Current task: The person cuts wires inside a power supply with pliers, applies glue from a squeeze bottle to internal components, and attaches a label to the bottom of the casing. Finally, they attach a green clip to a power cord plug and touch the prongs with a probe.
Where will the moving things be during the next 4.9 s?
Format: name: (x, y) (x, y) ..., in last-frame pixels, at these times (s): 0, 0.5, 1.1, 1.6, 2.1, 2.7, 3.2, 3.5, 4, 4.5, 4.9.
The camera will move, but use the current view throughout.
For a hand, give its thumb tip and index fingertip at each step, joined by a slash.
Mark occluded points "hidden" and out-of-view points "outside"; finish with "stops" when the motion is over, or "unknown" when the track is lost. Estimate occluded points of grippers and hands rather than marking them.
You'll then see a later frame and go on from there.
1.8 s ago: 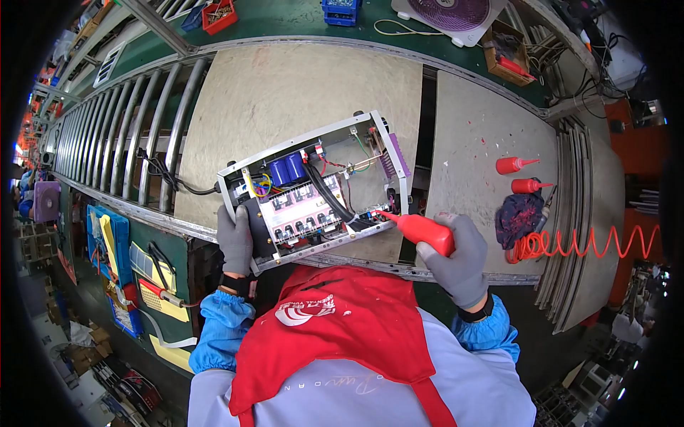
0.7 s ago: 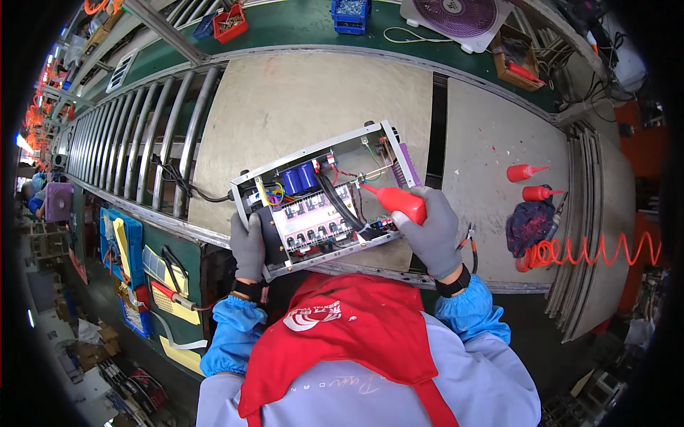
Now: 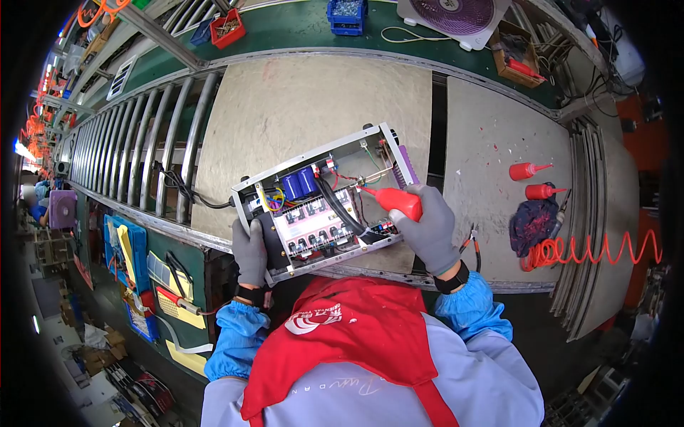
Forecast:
open metal power supply unit: (324, 203) (324, 202) (327, 205) (324, 194) (304, 170) (294, 175) (292, 174) (293, 172) (294, 170) (293, 170) (300, 167)
red glue squeeze bottle: (395, 202) (405, 198) (453, 213) (484, 252) (449, 219) (420, 189) (418, 189) (424, 187) (422, 186) (429, 182) (437, 181)
left hand: (254, 221)/(248, 215) (254, 221)/(250, 218) (320, 270)/(318, 260) (274, 214)/(272, 197) (259, 168)/(258, 150) (260, 172)/(255, 157) (260, 173)/(255, 156) (260, 172)/(256, 154) (260, 172)/(256, 153) stops
right hand: (396, 212)/(410, 190) (407, 206)/(420, 187) (477, 220)/(466, 209) (504, 272)/(497, 245) (443, 239)/(479, 216) (416, 205)/(447, 181) (413, 203)/(444, 181) (420, 205)/(451, 182) (419, 203)/(448, 179) (430, 195)/(457, 174) (442, 196)/(466, 177)

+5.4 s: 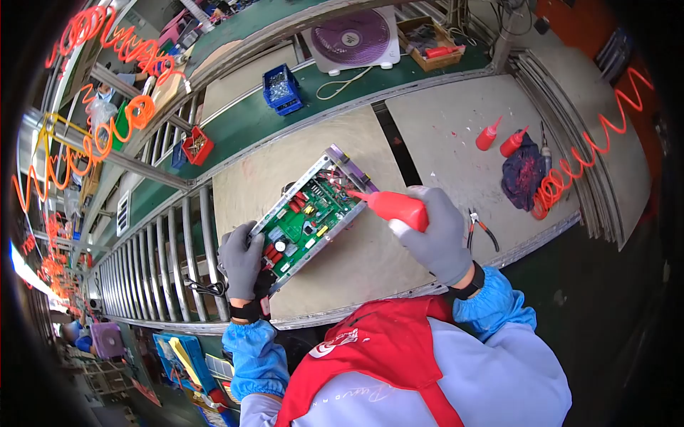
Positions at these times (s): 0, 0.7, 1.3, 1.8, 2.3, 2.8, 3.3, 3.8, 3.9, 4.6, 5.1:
open metal power supply unit: (305, 219) (299, 218) (291, 220) (291, 221) (293, 220) (299, 218) stops
red glue squeeze bottle: (395, 208) (381, 201) (381, 195) (382, 196) (384, 197) (384, 200) (392, 200) (385, 198) (384, 198) (386, 201) (393, 196)
right hand: (396, 222)/(411, 193) (382, 215)/(397, 188) (385, 206)/(398, 184) (385, 206)/(397, 183) (387, 208)/(400, 184) (384, 212)/(396, 186) (393, 211)/(406, 186) (388, 211)/(397, 184) (387, 211)/(396, 183) (388, 214)/(396, 186) (397, 207)/(409, 180)

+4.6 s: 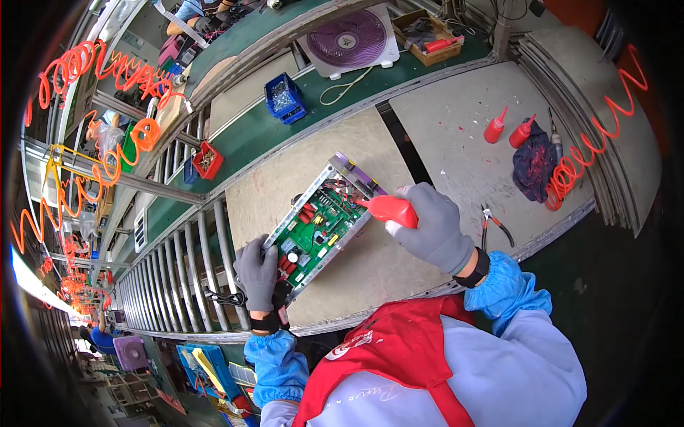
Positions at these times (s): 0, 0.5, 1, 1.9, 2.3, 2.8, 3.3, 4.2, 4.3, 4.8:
open metal power supply unit: (312, 225) (311, 226) (292, 216) (295, 224) stops
red glue squeeze bottle: (391, 210) (398, 205) (440, 200) (396, 194) (343, 176) (332, 174) (333, 177) (329, 196) stops
left hand: (272, 249)/(265, 239) (272, 251)/(255, 238) (295, 256)/(275, 243) (263, 214)/(256, 211) (266, 215)/(258, 210) (270, 221)/(258, 213) stops
right hand: (394, 222)/(399, 195) (403, 215)/(413, 187) (464, 198)/(449, 193) (408, 204)/(414, 184) (348, 190)/(353, 164) (337, 187)/(339, 162) (338, 189)/(339, 164) (335, 208)/(337, 183) stops

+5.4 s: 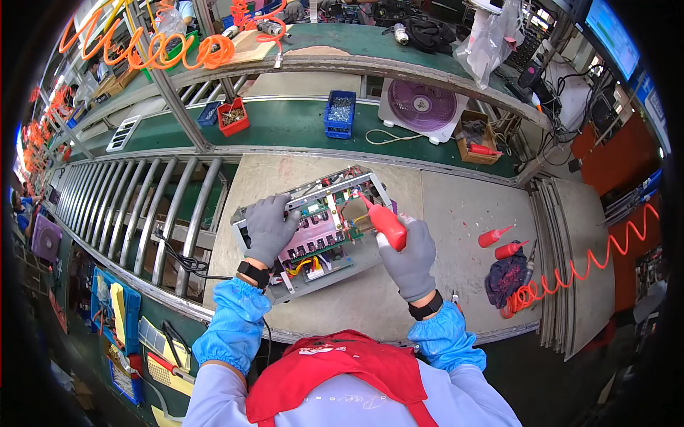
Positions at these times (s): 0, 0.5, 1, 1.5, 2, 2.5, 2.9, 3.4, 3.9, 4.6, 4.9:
red glue squeeze bottle: (386, 225) (384, 230) (374, 231) (376, 233) (377, 234) (418, 271) (408, 268) (404, 267) (382, 254) (386, 258) (386, 260)
right hand: (383, 236)/(400, 218) (382, 240)/(398, 222) (373, 244)/(390, 225) (374, 243)/(390, 223) (377, 244)/(394, 226) (416, 279)/(433, 264) (406, 278)/(418, 264) (403, 276)/(414, 262) (380, 262)/(388, 247) (385, 266)/(394, 250) (385, 271)/(399, 254)

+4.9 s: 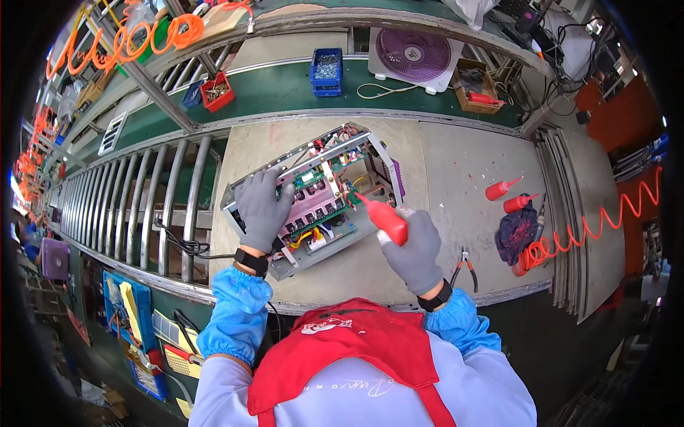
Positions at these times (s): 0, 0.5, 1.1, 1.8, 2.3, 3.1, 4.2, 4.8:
red glue squeeze bottle: (386, 220) (369, 205) (377, 206) (362, 249) (361, 249) (372, 238) (344, 261) (349, 256)
right hand: (386, 232)/(399, 212) (369, 214)/(377, 194) (376, 218)/(388, 198) (363, 259)/(374, 238) (362, 260)/(372, 238) (372, 244)/(382, 227) (346, 270)/(353, 249) (350, 265)/(357, 244)

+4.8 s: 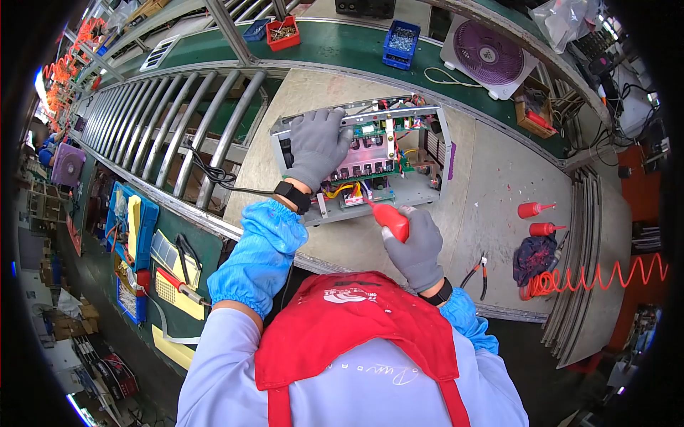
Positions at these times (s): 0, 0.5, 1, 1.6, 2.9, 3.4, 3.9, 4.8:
red glue squeeze bottle: (390, 220) (381, 219) (394, 184) (391, 178) (378, 206) (382, 185) (377, 184) (491, 173)
left hand: (348, 131)/(341, 112) (349, 137)/(343, 118) (349, 139)/(344, 120) (348, 136)/(343, 117) (347, 132)/(340, 114) (347, 137)/(342, 118) (348, 138)/(342, 118) (351, 156)/(355, 138)
right hand: (388, 229)/(403, 210) (381, 228)/(391, 207) (397, 184)/(405, 172) (394, 177)/(400, 163) (379, 216)/(387, 193) (385, 186)/(393, 172) (379, 186)/(387, 171) (498, 183)/(496, 175)

